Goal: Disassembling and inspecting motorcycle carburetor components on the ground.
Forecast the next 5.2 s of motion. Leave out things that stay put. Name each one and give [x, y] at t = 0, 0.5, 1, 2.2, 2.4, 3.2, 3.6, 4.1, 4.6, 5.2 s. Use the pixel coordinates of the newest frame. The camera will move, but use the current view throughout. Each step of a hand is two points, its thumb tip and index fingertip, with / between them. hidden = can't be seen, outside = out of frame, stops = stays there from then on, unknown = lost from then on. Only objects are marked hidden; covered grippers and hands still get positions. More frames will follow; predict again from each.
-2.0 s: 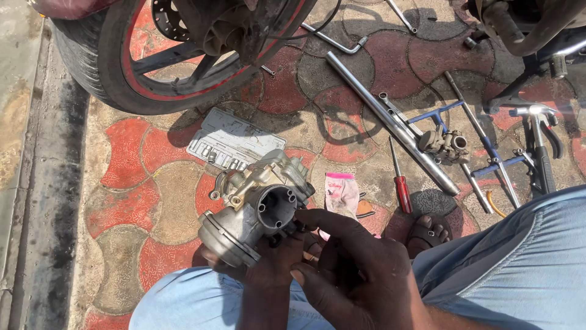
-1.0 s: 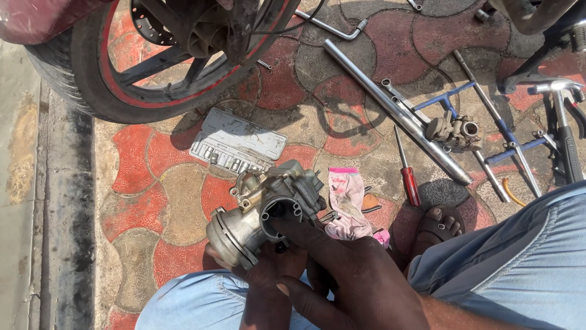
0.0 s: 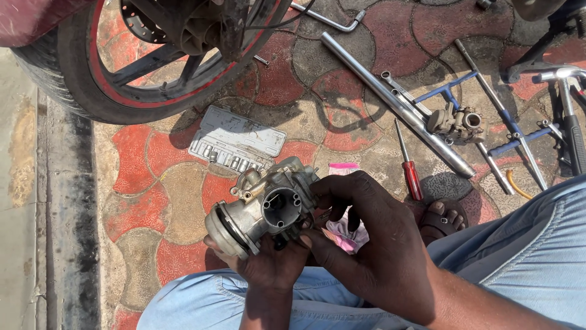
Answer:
silver carburetor body: [277, 199] [294, 200] [316, 207] [322, 197] [322, 197] [328, 195] stops
round metal carburetor cap: [224, 231] [249, 229] [281, 218] [282, 203] [282, 203] [283, 200] [284, 201] [267, 202] [256, 204] [263, 205]
long coil spring: hidden hidden hidden hidden hidden [293, 197] [293, 198] [284, 197] stops
left hand: [205, 240]/[266, 188] [232, 239]/[278, 195] [258, 214]/[305, 190] [281, 208]/[274, 185] [276, 208]/[271, 187] [281, 202]/[274, 182] [283, 203]/[275, 182] [263, 206]/[254, 187] [251, 210]/[243, 190] [258, 210]/[251, 189]
right hand: [308, 239]/[320, 188] [314, 248]/[322, 179] [313, 246]/[314, 182] [317, 229]/[319, 176] [317, 229]/[319, 174] [321, 223]/[325, 170] [324, 222]/[324, 171] [321, 224]/[325, 171] [327, 226]/[328, 173] [323, 223]/[324, 173]

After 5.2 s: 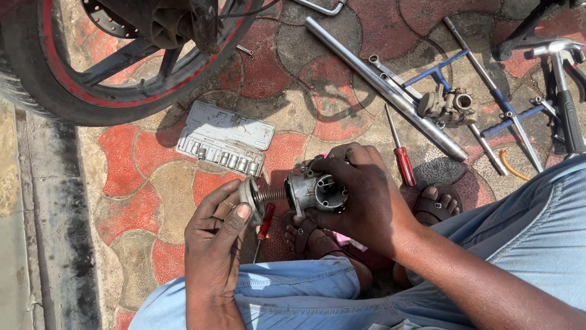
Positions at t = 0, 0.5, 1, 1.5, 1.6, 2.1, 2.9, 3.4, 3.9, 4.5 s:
silver carburetor body: [317, 191] [318, 188] [312, 184] [308, 189] [307, 189] [301, 192] [306, 192] [312, 184] [315, 178] [314, 169]
round metal carburetor cap: [251, 201] [245, 217] hidden hidden hidden hidden hidden [231, 205] [226, 208] [180, 204]
long coil spring: [271, 195] [262, 205] [257, 199] [260, 203] [260, 203] [259, 206] [248, 208] [263, 198] [264, 189] [319, 158]
black carburetor slide with diaphragm and needle: [289, 193] [289, 194] [290, 181] [289, 187] [288, 188] [284, 191] [287, 191] [304, 177] [311, 169] [325, 162]
left hand: [246, 207]/[238, 185] [265, 214]/[263, 190] [253, 212]/[246, 204] [253, 220]/[249, 211] [254, 220]/[249, 210] [258, 221]/[252, 210] [239, 228]/[227, 213] [212, 246]/[186, 185] [185, 242]/[189, 191] [154, 216]/[160, 189]
right hand: [313, 218]/[313, 166] [313, 214]/[311, 168] [306, 207]/[297, 165] [302, 214]/[294, 174] [301, 214]/[294, 174] [295, 219]/[288, 178] [303, 217]/[293, 175] [308, 205]/[313, 160] [314, 198]/[321, 148] [325, 193]/[327, 137]

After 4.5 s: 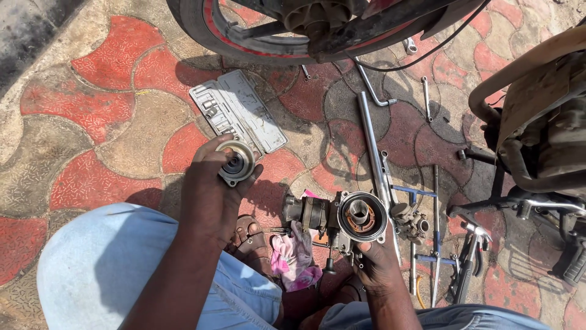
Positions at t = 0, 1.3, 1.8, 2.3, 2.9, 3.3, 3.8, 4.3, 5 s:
silver carburetor body: [348, 216] [348, 212] [357, 228] [357, 232] [352, 241] [347, 240] [349, 241] [346, 242] [344, 245]
round metal carburetor cap: [234, 162] [289, 170] stops
long coil spring: [359, 211] [349, 209] hidden hidden hidden hidden [307, 253] [311, 254] hidden
black carburetor slide with diaphragm and needle: [362, 217] [346, 209] [346, 223] [344, 229] [337, 239] [328, 237] [327, 237] [328, 241] [315, 243]
left hand: [222, 156]/[231, 137] [366, 185]/[367, 159] [364, 267]/[355, 226] [358, 265]/[350, 231] [348, 275]/[344, 246] [339, 269]/[331, 244] [335, 266]/[327, 248] [346, 266]/[331, 252] [310, 253]/[302, 254]
right hand: [360, 240]/[364, 201] [347, 238]/[357, 199] [342, 249]/[354, 207] [345, 258]/[351, 211] [337, 267]/[343, 221] [332, 263]/[340, 220] [337, 264]/[345, 219] [334, 268]/[344, 223] [332, 272]/[341, 224]

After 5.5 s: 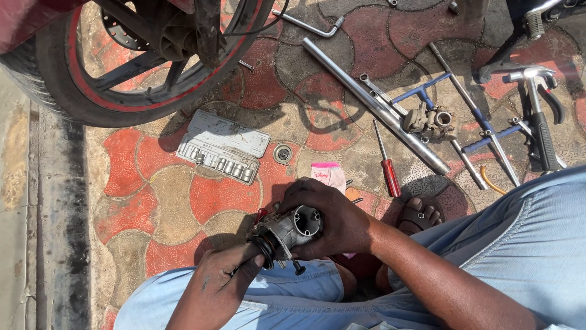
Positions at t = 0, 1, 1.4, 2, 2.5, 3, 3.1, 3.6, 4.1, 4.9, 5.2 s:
silver carburetor body: [295, 228] [278, 224] [277, 221] [280, 215] [282, 215] [303, 212] [306, 211] [310, 215] [305, 219] [313, 219] [312, 220]
long coil spring: hidden [243, 269] [247, 269] [242, 271] [247, 271] [251, 271] [253, 268] [259, 264] [260, 267] [232, 279] [249, 275]
black carburetor slide with diaphragm and needle: [264, 248] [267, 238] [268, 234] [260, 232] [278, 220] [268, 231] [269, 230] [274, 234] [272, 240] [272, 234] [268, 237]
left hand: [263, 261]/[262, 260] [279, 263]/[266, 240] [276, 254]/[265, 238] [265, 250]/[254, 234] [289, 244]/[273, 223] [278, 258]/[273, 223] [279, 260]/[273, 225] [284, 265]/[281, 230] [297, 263]/[286, 244] [275, 275]/[261, 237] [288, 277]/[272, 243]
right hand: [296, 258]/[282, 212] [297, 252]/[284, 207] [298, 248]/[287, 204] [300, 242]/[289, 199] [300, 242]/[286, 200] [291, 248]/[283, 197] [293, 247]/[284, 197] [291, 254]/[285, 201] [292, 256]/[283, 207] stops

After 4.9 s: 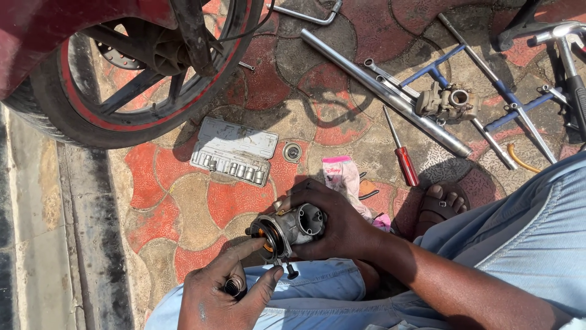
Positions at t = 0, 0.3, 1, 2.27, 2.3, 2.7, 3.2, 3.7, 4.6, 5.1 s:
silver carburetor body: [297, 227] [295, 228] [295, 229] [378, 134] [383, 132] [388, 129] [373, 133] stops
long coil spring: [233, 286] [251, 280] [243, 282] [234, 295] [233, 296] [235, 299] [238, 291] hidden hidden hidden
black carburetor slide with diaphragm and needle: [268, 238] [265, 241] [260, 247] [222, 229] [220, 229] [222, 233] [227, 231] [230, 231] [258, 237] [260, 239]
pink and white cloth: [346, 184] [346, 184] [346, 184] [346, 184] [346, 184] [346, 184] [345, 199] [348, 196] [294, 255] [290, 254]
left hand: [276, 279]/[260, 242] [290, 279]/[272, 246] [287, 277]/[269, 244] [215, 242]/[229, 238] [214, 242]/[228, 238] [216, 246]/[229, 236] [219, 241]/[225, 233] [225, 239]/[232, 231] [254, 252]/[266, 249] [259, 252]/[267, 252]
right hand: [291, 259]/[279, 207] [292, 257]/[277, 211] [291, 257]/[278, 211] [385, 127]/[405, 125] [389, 124]/[411, 124] [392, 137]/[405, 130] [344, 228]/[343, 203] [348, 189]/[357, 168] [264, 246]/[267, 228] [268, 263]/[270, 236]

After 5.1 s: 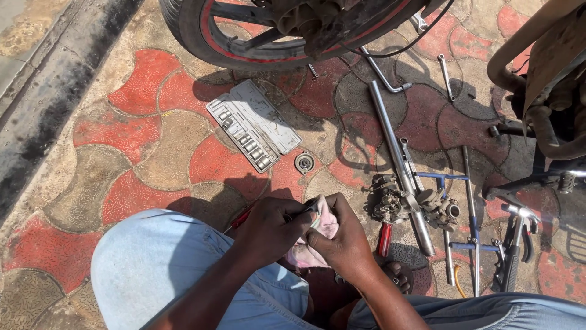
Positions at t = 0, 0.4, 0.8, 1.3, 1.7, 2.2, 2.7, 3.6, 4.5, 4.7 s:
long coil spring: hidden [289, 220] [286, 221] [282, 220] [284, 219] [284, 205] hidden hidden hidden hidden
black carburetor slide with diaphragm and needle: [311, 208] [316, 208] [325, 218] [316, 212] [316, 212] [324, 197] [362, 176] [335, 177] [275, 108] [268, 109]
pink and white cloth: [313, 238] [315, 252] [334, 243] [337, 222] [337, 222] [337, 222] [337, 222] [337, 222] [392, 191] [460, 176]
left hand: [311, 217]/[308, 223] [312, 220]/[313, 220] [313, 217]/[315, 219] [309, 213]/[307, 216] [312, 210]/[308, 221] [311, 200]/[309, 200] [275, 179]/[274, 172] [327, 182]/[326, 160] [273, 110]/[267, 108] [262, 107]/[260, 110]
right hand: [303, 232]/[313, 212] [313, 227]/[319, 211] [337, 206]/[330, 205] [328, 216]/[320, 212] [325, 214]/[312, 217] [329, 208]/[324, 203] [369, 184]/[366, 180] [342, 188]/[336, 176] [438, 183]/[431, 183] [523, 167]/[514, 177]

